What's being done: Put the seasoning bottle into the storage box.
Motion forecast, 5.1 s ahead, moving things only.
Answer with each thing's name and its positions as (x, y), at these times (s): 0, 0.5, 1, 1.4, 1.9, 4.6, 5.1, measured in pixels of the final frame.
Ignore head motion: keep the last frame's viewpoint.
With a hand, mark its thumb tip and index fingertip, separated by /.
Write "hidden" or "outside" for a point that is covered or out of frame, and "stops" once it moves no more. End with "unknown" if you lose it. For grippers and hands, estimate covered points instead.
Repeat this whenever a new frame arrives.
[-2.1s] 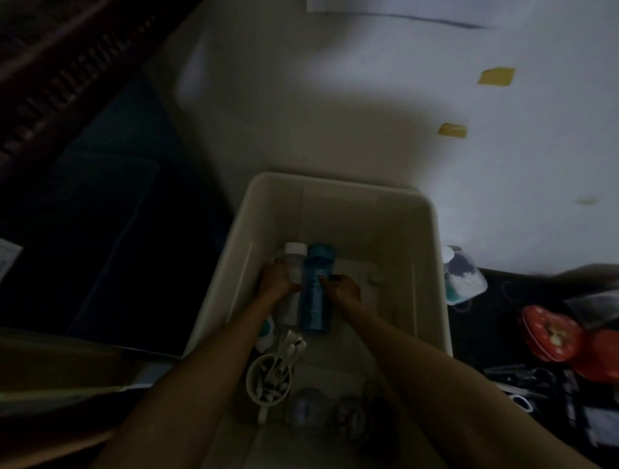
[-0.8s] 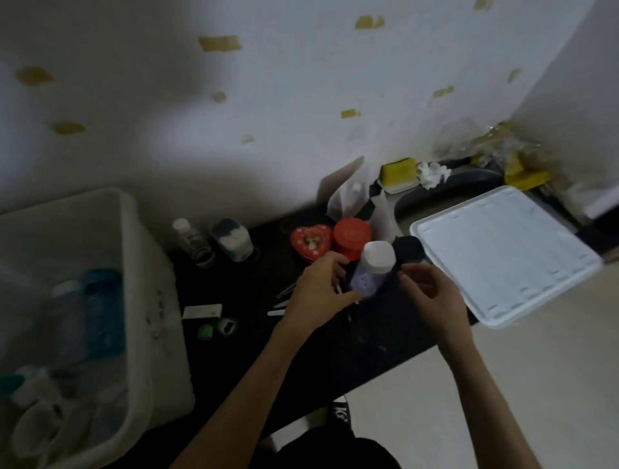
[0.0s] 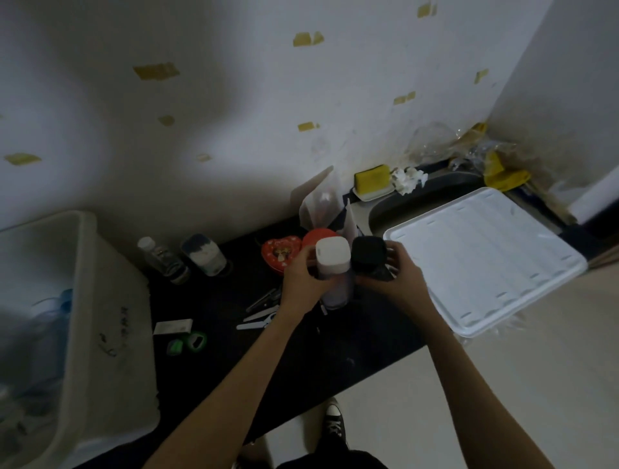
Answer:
clear bottle with square white cap: (334, 272) (157, 233) outside (0, 335) (14, 332) (88, 307) (88, 307)
smoky bottle with black cap: (368, 266) (219, 223) outside (36, 311) (92, 320) (80, 319) (80, 319)
left hand: (340, 274)/(324, 247) (161, 218)/(142, 182) outside outside (17, 294)/outside (18, 318)/(18, 322) (45, 322)/(56, 312)
right hand: (357, 280)/(375, 246) (205, 226)/(227, 182) outside outside/(32, 251) (72, 309)/(91, 274) (45, 295)/(60, 288) (156, 312)/(152, 303)

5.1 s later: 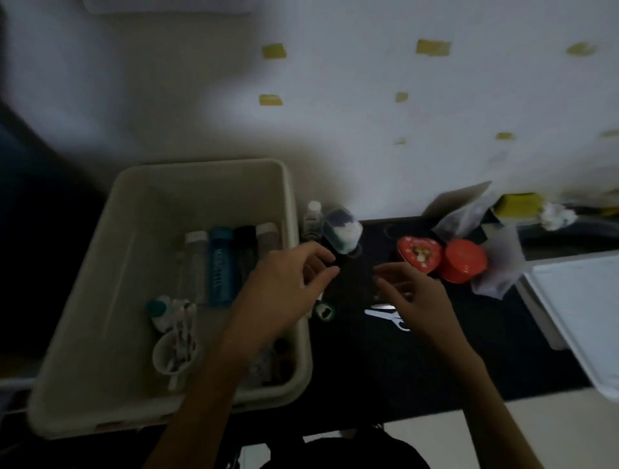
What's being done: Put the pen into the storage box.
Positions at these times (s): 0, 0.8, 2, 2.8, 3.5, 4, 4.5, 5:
bunch of dark pens: (441, 296) (441, 296) (446, 310) (433, 311) (439, 309) (403, 311) (308, 243) (209, 221)
left hand: (335, 267)/(336, 260) (444, 343)/(440, 333) (467, 313)/(463, 319) (440, 291)/(445, 289) (468, 306)/(465, 322) (429, 286)/(431, 310) (330, 219)/(345, 238) (181, 213)/(188, 215)
right hand: (379, 284)/(376, 274) (456, 334)/(470, 316) (458, 335)/(460, 322) (490, 313)/(466, 319) (496, 271)/(469, 263) (451, 281)/(428, 285) (343, 246)/(328, 259) (226, 212)/(224, 227)

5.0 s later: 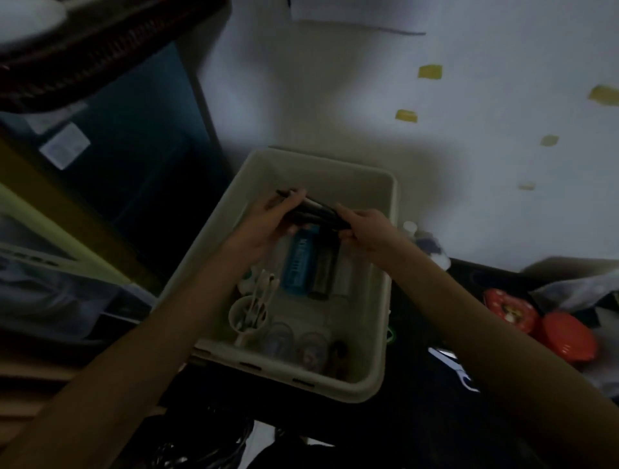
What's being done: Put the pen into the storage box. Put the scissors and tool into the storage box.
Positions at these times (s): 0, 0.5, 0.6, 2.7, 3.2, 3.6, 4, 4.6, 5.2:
bunch of dark pens: (315, 210) (310, 237) (305, 241) (287, 295) (297, 305) (300, 308) stops
left hand: (304, 195)/(307, 199) (306, 231)/(305, 232) (304, 235)/(302, 240) (278, 272)/(281, 270) (272, 282)/(267, 286) unknown
right hand: (339, 206)/(331, 219) (306, 260)/(319, 259) (305, 259)/(313, 263) (286, 298)/(292, 291) (326, 308)/(331, 306) unknown

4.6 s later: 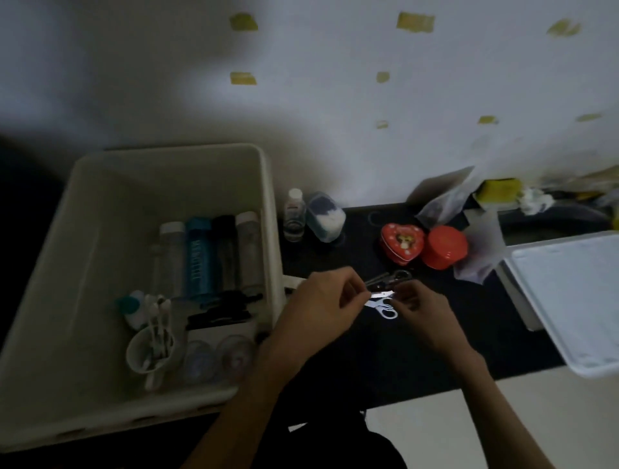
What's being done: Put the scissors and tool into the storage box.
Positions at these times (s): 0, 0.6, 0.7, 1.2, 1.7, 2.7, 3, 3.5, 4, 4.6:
bunch of white and black scissors: (383, 295) (383, 295) (383, 295) (381, 302) (387, 302) (413, 302) (392, 295) (366, 263) (265, 218) (192, 245)
left hand: (368, 295)/(365, 293) (378, 327)/(374, 331) (377, 327)/(375, 331) (382, 311)/(376, 313) (379, 309)/(372, 312) (405, 304)/(403, 300) (377, 281)/(396, 286) (365, 254)/(364, 243) (234, 198)/(251, 196) (161, 246)/(186, 246)
right hand: (391, 305)/(394, 294) (391, 320)/(386, 272) (391, 320)/(387, 274) (392, 319)/(398, 295) (400, 314)/(405, 301) (419, 296)/(419, 285) (393, 300)/(404, 287) (374, 271)/(391, 254) (282, 221)/(284, 206) (179, 255)/(187, 236)

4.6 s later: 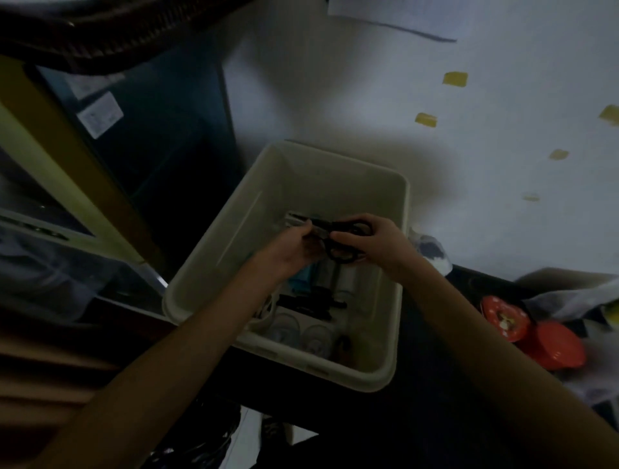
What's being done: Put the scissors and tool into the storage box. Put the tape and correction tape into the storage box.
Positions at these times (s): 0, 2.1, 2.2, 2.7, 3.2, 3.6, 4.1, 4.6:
bunch of white and black scissors: (332, 234) (312, 306) stops
small white box: (382, 307) (382, 307) (382, 307) (382, 307) (380, 305) (379, 306) (422, 322) (443, 347)
green bottle opener: (386, 331) (386, 331) (386, 331) (386, 331) (386, 331) (386, 331) (400, 333) (398, 348)
left hand: (311, 225)/(328, 233) (310, 294)/(303, 294) (317, 293)/(313, 287) (494, 347)/(491, 340) (390, 350)/(382, 338) (383, 345)/(380, 320) (393, 342)/(390, 332) (392, 356)/(382, 337)
right hand: (332, 236)/(338, 225) (320, 287)/(330, 286) (323, 270)/(329, 271) (443, 325)/(441, 319) (402, 326)/(394, 312) (395, 329)/(389, 319) (435, 334)/(436, 319) (461, 355)/(457, 343)

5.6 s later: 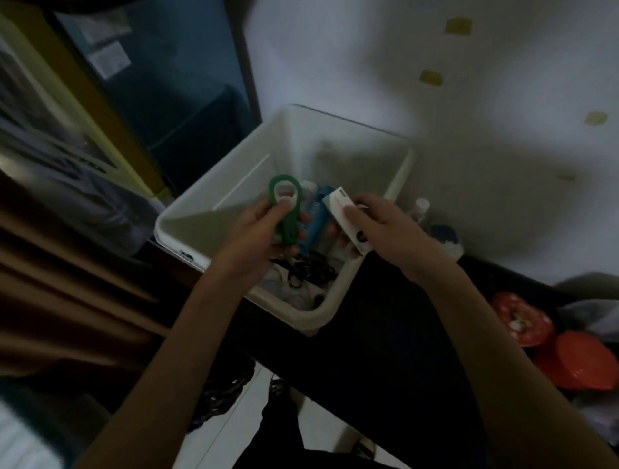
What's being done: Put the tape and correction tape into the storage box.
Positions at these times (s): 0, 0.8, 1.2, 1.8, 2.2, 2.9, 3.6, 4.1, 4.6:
small white box: (349, 220) hidden hidden hidden (297, 262) (294, 268) (290, 275) stops
green bottle opener: (286, 207) (171, 127) (160, 126) (156, 127) (163, 129) (176, 126) (185, 128) (184, 124) (242, 129)
left hand: (290, 201)/(301, 200) (242, 178)/(255, 179) (235, 180)/(248, 183) (233, 185)/(245, 186) (237, 187)/(249, 189) (239, 190)/(252, 192) (240, 192)/(252, 194) (241, 194)/(251, 191) (269, 187)/(280, 194)
right hand: (346, 206)/(337, 209) (287, 266)/(303, 253) (286, 269)/(299, 240) (297, 259)/(299, 245) (294, 256)/(299, 260) (287, 278)/(293, 278) (298, 266)/(300, 267) (297, 255)/(305, 255) (293, 177)/(295, 186)

